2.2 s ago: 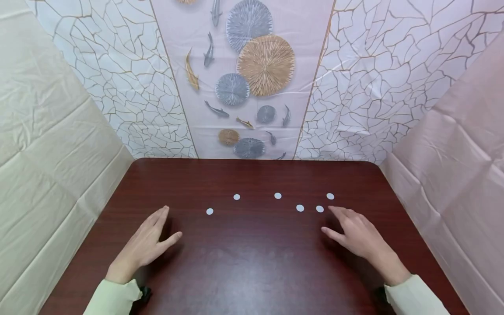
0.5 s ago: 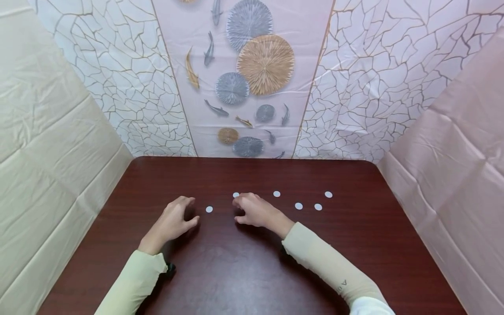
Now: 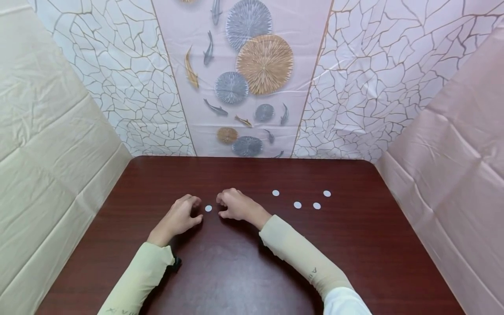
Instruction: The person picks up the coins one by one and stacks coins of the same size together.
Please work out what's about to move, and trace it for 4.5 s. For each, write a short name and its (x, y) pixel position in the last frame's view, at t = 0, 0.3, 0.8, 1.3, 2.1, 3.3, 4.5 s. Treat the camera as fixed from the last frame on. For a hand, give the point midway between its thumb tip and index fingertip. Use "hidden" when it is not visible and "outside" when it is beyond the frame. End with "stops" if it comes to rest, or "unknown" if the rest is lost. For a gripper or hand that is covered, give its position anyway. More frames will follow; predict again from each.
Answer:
small silver coin: (208, 208) (208, 208) (208, 208) (208, 208) (207, 208) (220, 224) (227, 231)
left hand: (207, 209) (209, 208) (211, 209) (211, 208) (212, 208) (223, 223) (230, 230)
right hand: (224, 208) (221, 208) (218, 209) (218, 209) (217, 210) (231, 224) (242, 207)

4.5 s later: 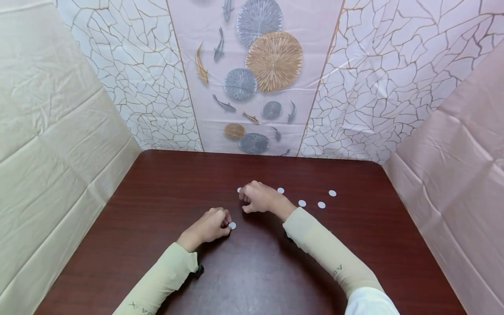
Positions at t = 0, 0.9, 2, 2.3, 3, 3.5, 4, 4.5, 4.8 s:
small silver coin: (239, 190) (239, 190) (239, 190) (239, 190) (241, 192) (245, 198) (242, 209) (236, 220) (233, 224)
right hand: (247, 203) (245, 189) (245, 192) (245, 192) (247, 193) (251, 199) (249, 210) (243, 220) (241, 224)

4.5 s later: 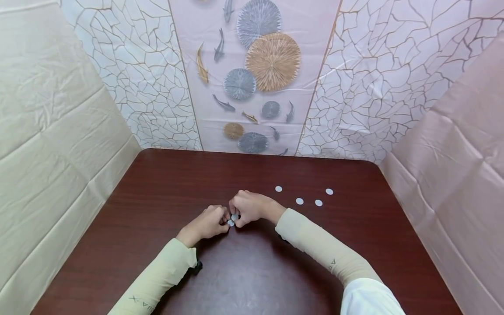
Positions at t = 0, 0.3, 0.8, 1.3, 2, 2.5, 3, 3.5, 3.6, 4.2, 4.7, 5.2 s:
right hand: (242, 218) (240, 222) (239, 223) (238, 223) (239, 223) (239, 223) (239, 223) (239, 223) (239, 223) (248, 215) (273, 206) (296, 199)

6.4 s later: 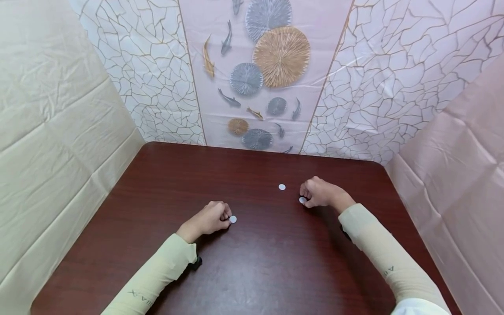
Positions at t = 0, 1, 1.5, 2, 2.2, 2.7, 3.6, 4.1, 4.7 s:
silver coin: (302, 200) (302, 200) (306, 203) (299, 213) (293, 216) (278, 222) (265, 222) stops
left hand: (235, 219) (235, 219) (235, 219) (236, 220) (236, 220) (236, 220) (235, 220) (243, 214) (263, 219)
right hand: (307, 199) (310, 202) (314, 204) (307, 214) (302, 217) (285, 222) (270, 222) stops

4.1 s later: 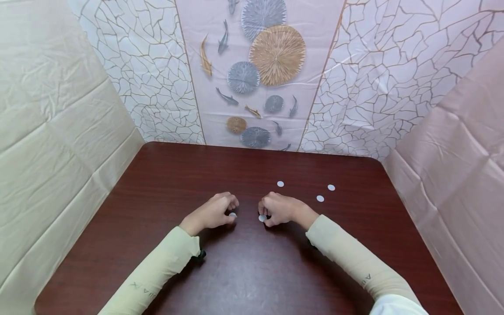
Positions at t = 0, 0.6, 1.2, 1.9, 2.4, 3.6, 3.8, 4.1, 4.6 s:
silver coin: (280, 184) (280, 184) (280, 184) (280, 184) (280, 184) (278, 184) (278, 184) (278, 183) (275, 194)
left hand: (242, 210) (262, 215) (263, 218) stops
right hand: (269, 218) (269, 218) (270, 217) (277, 210) (286, 186) (284, 185) (284, 185) (283, 185) (281, 197)

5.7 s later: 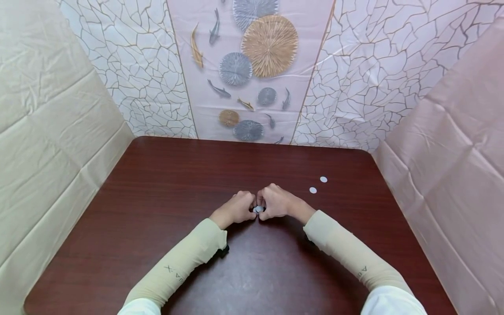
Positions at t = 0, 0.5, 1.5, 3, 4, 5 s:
right hand: (265, 211) (264, 211) (265, 210) (270, 207) (322, 179) (326, 180)

